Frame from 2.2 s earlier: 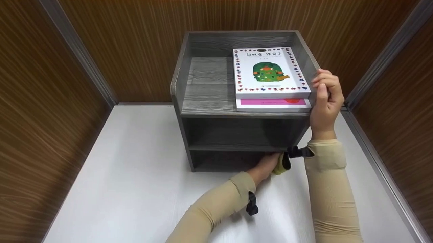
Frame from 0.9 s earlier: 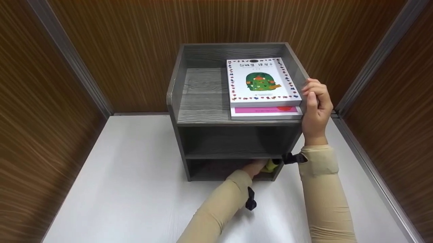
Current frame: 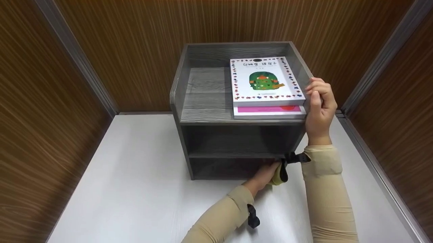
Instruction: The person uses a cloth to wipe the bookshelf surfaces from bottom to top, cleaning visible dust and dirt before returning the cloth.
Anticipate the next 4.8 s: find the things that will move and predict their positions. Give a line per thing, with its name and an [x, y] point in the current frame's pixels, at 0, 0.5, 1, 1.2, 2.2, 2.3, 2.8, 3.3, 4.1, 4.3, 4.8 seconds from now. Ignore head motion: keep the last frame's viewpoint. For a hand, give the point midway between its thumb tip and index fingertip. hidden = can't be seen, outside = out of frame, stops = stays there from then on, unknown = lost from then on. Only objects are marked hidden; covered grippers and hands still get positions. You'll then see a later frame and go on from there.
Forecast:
yellow cloth with black trim: [279, 173] [276, 170] [273, 166] [272, 164] [277, 173] [279, 173] [274, 165] [274, 168] [263, 187] [246, 159] [219, 145]
left hand: [285, 163] [275, 146] unknown

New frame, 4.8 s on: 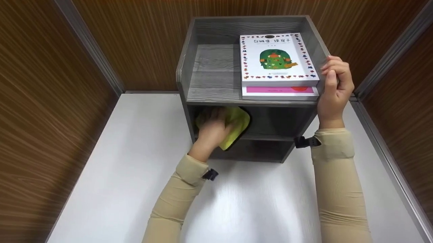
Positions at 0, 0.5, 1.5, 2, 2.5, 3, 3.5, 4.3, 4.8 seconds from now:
yellow cloth with black trim: [226, 126] [229, 127] [248, 123] [270, 125] [258, 124] [223, 120] [222, 121] [263, 123] [269, 125]
left hand: [236, 118] [233, 117] [266, 114] [292, 118] [278, 118] [240, 111] [241, 111] [283, 115] [289, 119]

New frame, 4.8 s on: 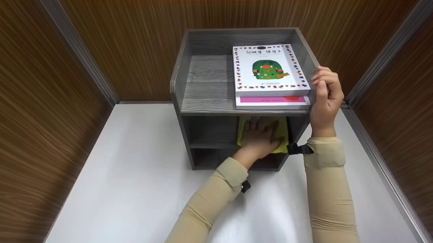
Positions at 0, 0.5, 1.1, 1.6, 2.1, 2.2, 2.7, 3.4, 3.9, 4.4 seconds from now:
yellow cloth with black trim: [263, 134] [238, 135] [214, 133] [222, 133] [261, 135] [266, 135] [262, 132] [220, 125] [219, 125] [226, 126]
left hand: [283, 128] [258, 129] [231, 127] [240, 125] [277, 129] [283, 129] [280, 125] [237, 113] [234, 111] [242, 111]

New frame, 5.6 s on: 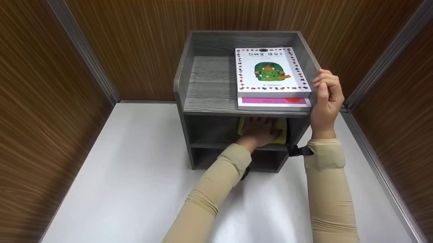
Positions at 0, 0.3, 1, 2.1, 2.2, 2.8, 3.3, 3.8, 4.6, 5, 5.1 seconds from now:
yellow cloth with black trim: [264, 130] [264, 131] [247, 131] [217, 128] [218, 128] [231, 129] [251, 132] [266, 135] [247, 136] [229, 134] [225, 134]
left hand: [283, 122] [284, 124] [265, 123] [233, 117] [234, 117] [249, 119] [270, 124] [285, 129] [266, 131] [247, 128] [244, 128]

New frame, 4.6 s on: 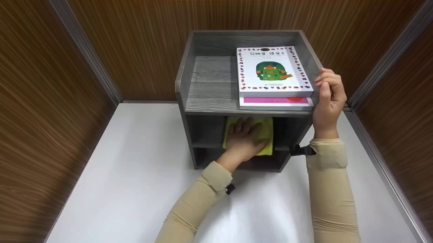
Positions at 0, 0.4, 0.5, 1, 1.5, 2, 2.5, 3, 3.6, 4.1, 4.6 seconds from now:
yellow cloth with black trim: [249, 136] [231, 134] [227, 134] [220, 133] [217, 133] [222, 133] [249, 134] [267, 135] [268, 135] [245, 133] [221, 131]
left hand: [268, 130] [249, 128] [246, 128] [238, 128] [234, 128] [240, 127] [267, 129] [286, 129] [285, 131] [263, 128] [238, 124]

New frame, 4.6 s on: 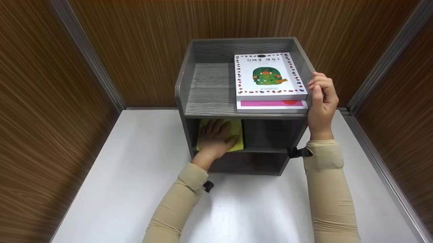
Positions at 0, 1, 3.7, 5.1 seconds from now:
yellow cloth with black trim: [221, 135] [219, 132] hidden [294, 130]
left hand: [237, 128] [233, 119] unknown

